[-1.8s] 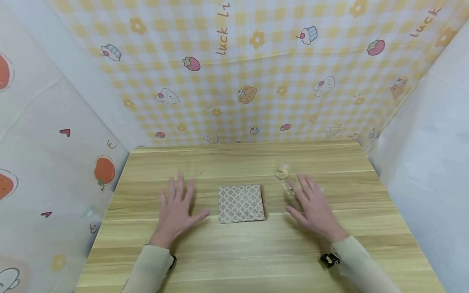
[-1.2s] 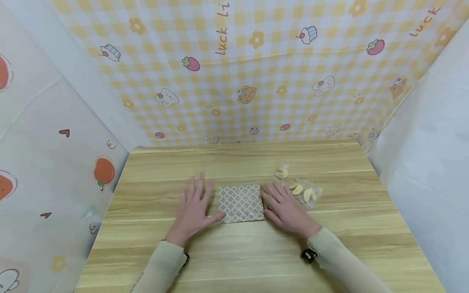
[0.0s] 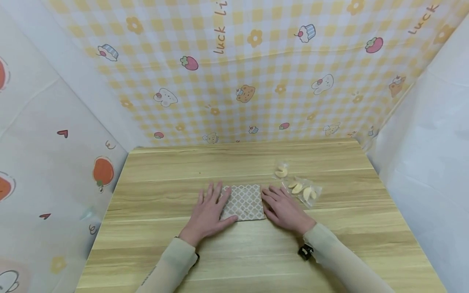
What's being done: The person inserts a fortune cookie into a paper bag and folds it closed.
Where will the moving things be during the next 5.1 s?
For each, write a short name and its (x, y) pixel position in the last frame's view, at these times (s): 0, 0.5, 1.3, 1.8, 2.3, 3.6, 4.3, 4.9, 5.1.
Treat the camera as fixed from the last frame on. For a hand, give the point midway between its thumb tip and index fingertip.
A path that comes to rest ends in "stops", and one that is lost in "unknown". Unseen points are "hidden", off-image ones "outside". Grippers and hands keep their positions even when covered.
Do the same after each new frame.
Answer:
left hand: (231, 203) (244, 202) (262, 207) (263, 208) (260, 211) (254, 212) (255, 213) (254, 210) (255, 206)

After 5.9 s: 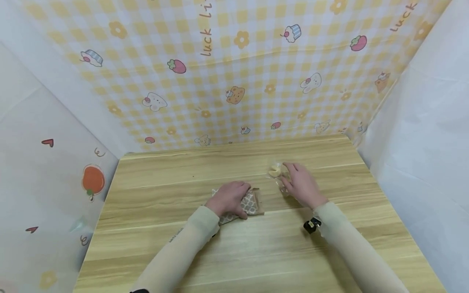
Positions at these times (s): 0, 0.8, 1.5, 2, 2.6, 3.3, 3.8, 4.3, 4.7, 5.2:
fortune cookie in clear wrapper: (275, 171) (272, 172) (267, 175) (266, 190) (259, 200) hidden hidden hidden hidden hidden
right hand: (280, 171) (273, 173) (268, 174) (268, 189) (261, 201) (250, 204) (250, 206) (247, 208) stops

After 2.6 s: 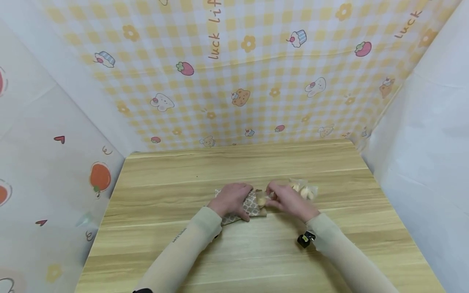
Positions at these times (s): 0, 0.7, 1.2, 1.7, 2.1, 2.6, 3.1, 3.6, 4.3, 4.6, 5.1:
right hand: (264, 202) (253, 205) (252, 207) (250, 209) (249, 211) stops

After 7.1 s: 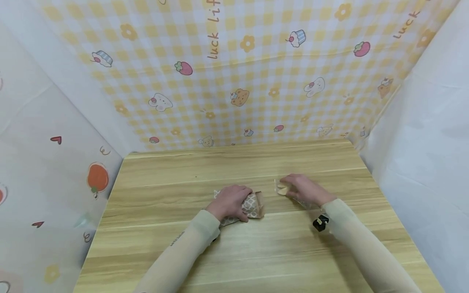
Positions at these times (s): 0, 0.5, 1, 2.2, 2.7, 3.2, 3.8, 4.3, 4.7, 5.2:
fortune cookie in clear wrapper: (283, 189) (275, 193) (268, 202) hidden hidden hidden hidden hidden hidden hidden
right hand: (281, 189) (274, 191) (266, 203) (254, 203) (254, 205) (254, 206) (248, 206) (253, 207) (250, 207) (246, 206)

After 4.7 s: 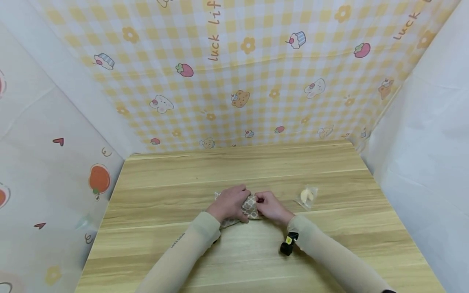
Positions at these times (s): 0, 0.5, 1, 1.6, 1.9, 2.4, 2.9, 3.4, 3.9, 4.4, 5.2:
right hand: (251, 208) (247, 207) (247, 211) (244, 210) (245, 209) (248, 209) (249, 211) (247, 209) (247, 212) (242, 208) (263, 201)

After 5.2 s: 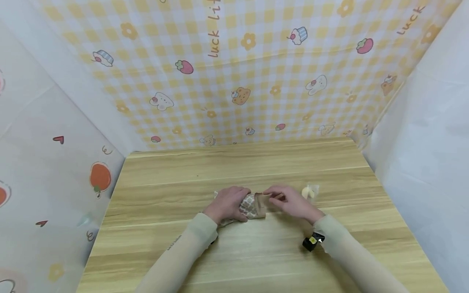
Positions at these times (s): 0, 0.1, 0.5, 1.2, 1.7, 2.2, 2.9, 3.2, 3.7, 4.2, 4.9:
fortune cookie in clear wrapper: (309, 192) (309, 192) (309, 192) (309, 192) (307, 194) (304, 193) (280, 194) (267, 200) (259, 205) (257, 205) hidden
right hand: (264, 199) (271, 195) (293, 186) (314, 188) (308, 189) (304, 187) (283, 190) (271, 196) (263, 204) (257, 205) (251, 209)

